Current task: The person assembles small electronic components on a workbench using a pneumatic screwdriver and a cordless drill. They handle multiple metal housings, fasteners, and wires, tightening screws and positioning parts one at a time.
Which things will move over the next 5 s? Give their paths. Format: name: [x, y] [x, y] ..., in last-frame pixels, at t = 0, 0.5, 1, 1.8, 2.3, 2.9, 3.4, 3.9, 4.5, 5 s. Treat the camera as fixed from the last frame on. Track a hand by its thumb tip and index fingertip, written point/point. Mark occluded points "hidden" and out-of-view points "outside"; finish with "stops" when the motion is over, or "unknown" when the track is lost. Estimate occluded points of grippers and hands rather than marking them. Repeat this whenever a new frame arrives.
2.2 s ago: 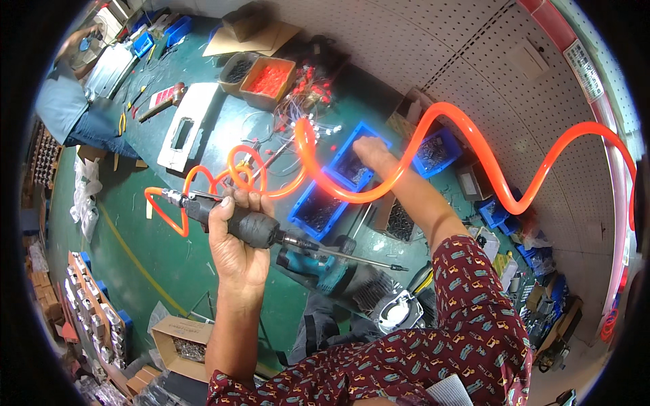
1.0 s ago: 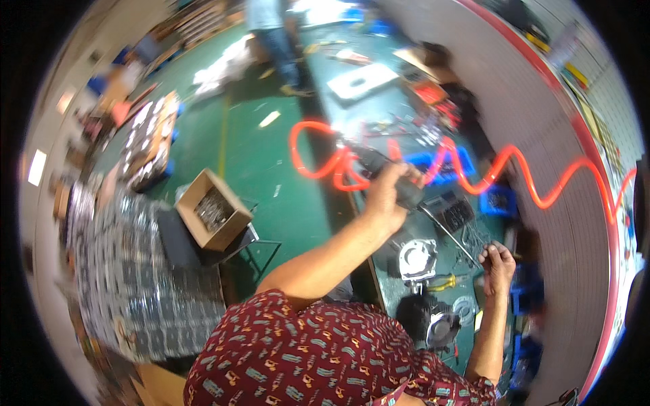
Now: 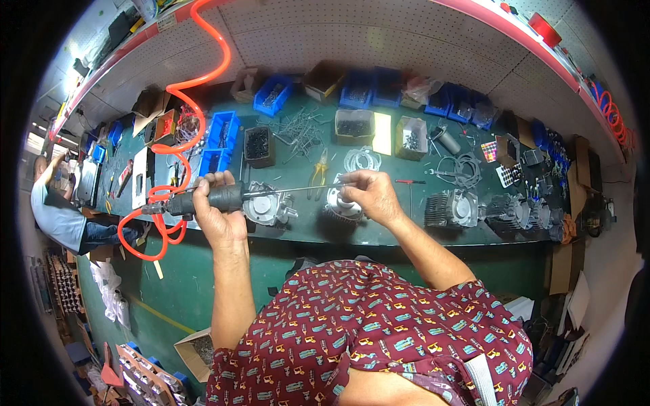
black pneumatic screwdriver with orange coiled hose: [211, 200] [218, 200] [276, 195] [318, 194] [357, 185] [361, 178] [364, 180] [370, 183] [357, 187] [365, 196]
silver finned metal housing: [344, 202] [344, 202] [346, 197] [355, 202] [356, 209] hidden hidden hidden [363, 210] [360, 209]
left hand: [202, 182]/[204, 180] [210, 181]/[211, 177] [298, 182]/[289, 173] [351, 193]/[341, 180] [381, 199]/[377, 184] [381, 203]/[369, 176] [354, 204]/[343, 183] [351, 201]/[363, 197] [377, 199]/[375, 177] [382, 203]/[379, 190]
right hand: [345, 191]/[341, 182] [348, 198]/[346, 188] [363, 203]/[354, 194] [368, 178]/[369, 163] [359, 187]/[354, 180] [347, 206]/[348, 181] [348, 208]/[345, 183] [352, 210]/[349, 185] [354, 226]/[370, 179] [347, 219]/[360, 181]

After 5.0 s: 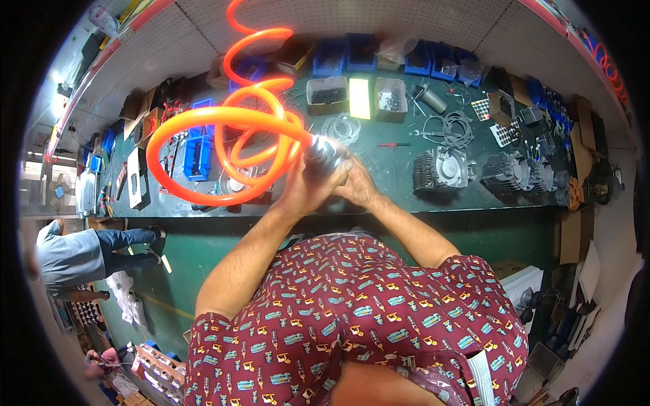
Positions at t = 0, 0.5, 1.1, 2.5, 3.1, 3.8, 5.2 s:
black pneumatic screwdriver with orange coiled hose: [326, 160] [310, 158] [307, 151] [174, 186] [189, 177] [210, 161] [215, 181]
silver finned metal housing: [337, 177] [334, 177] [332, 176] [356, 161] stops
silver finned metal housing: [242, 185] [242, 185] [242, 185] [242, 185] [255, 176] hidden [262, 176]
left hand: [345, 166]/[340, 153] [335, 164]/[326, 153] [335, 160]/[328, 150] [190, 174]/[180, 167] [205, 164]/[196, 159] [235, 159]/[228, 150] [242, 177]/[234, 166]
right hand: [325, 189]/[334, 148] [325, 190]/[335, 149] [324, 190]/[334, 148] [371, 141]/[380, 138] [280, 192]/[293, 159] unknown

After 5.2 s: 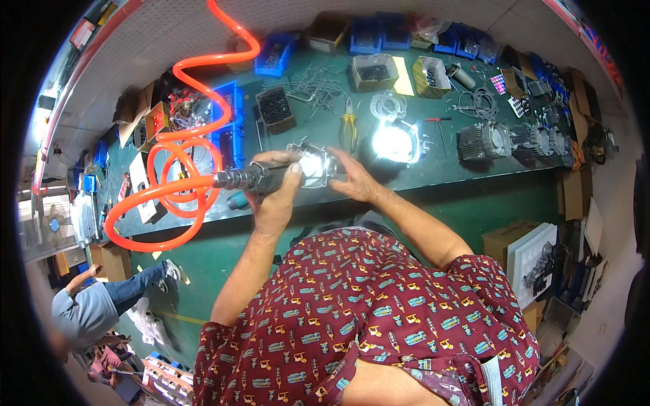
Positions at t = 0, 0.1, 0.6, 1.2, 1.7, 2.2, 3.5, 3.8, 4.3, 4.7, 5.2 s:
black pneumatic screwdriver with orange coiled hose: [264, 178] [269, 178] [268, 179] [323, 166] [309, 170] [264, 151] [265, 130] [243, 181] [253, 186] [281, 192] [278, 195]
left hand: [298, 168]/[285, 157] [302, 169]/[289, 157] [302, 168]/[288, 157] [339, 176]/[338, 156] [331, 171]/[323, 156] [291, 138]/[277, 127] [303, 128]/[295, 114] [277, 168]/[263, 157] [286, 178]/[275, 165] [310, 187]/[305, 168] [308, 183]/[300, 172]

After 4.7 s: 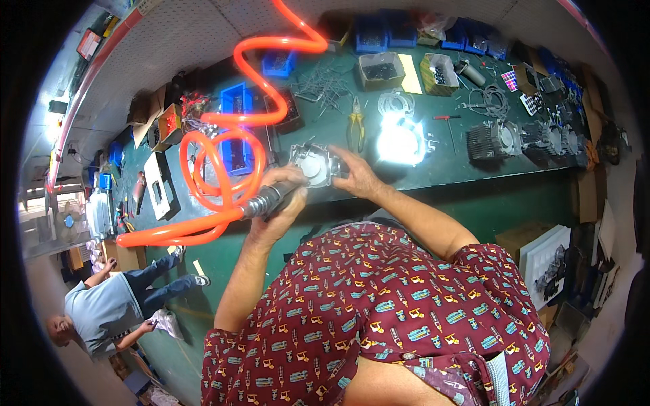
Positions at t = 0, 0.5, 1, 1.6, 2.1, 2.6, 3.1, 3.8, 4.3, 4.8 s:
black pneumatic screwdriver with orange coiled hose: [272, 198] [271, 201] [255, 203] [261, 206] [213, 160] [287, 82] [319, 92] [465, 94] hidden hidden
left hand: [304, 192]/[298, 174] [302, 188]/[293, 178] [282, 183]/[271, 182] [289, 187]/[277, 185] [234, 137]/[224, 130] [289, 72]/[288, 75] [308, 77]/[309, 83] [520, 143]/[521, 141] [559, 155]/[560, 155] [555, 140]/[554, 139]
right hand: [335, 180]/[333, 146] [332, 182]/[329, 148] [331, 181]/[329, 148] [334, 183]/[331, 149] [333, 183]/[330, 147] [384, 205]/[393, 189] [396, 310]/[396, 313] [508, 228]/[509, 225] [550, 180]/[551, 175] [542, 122]/[545, 115]

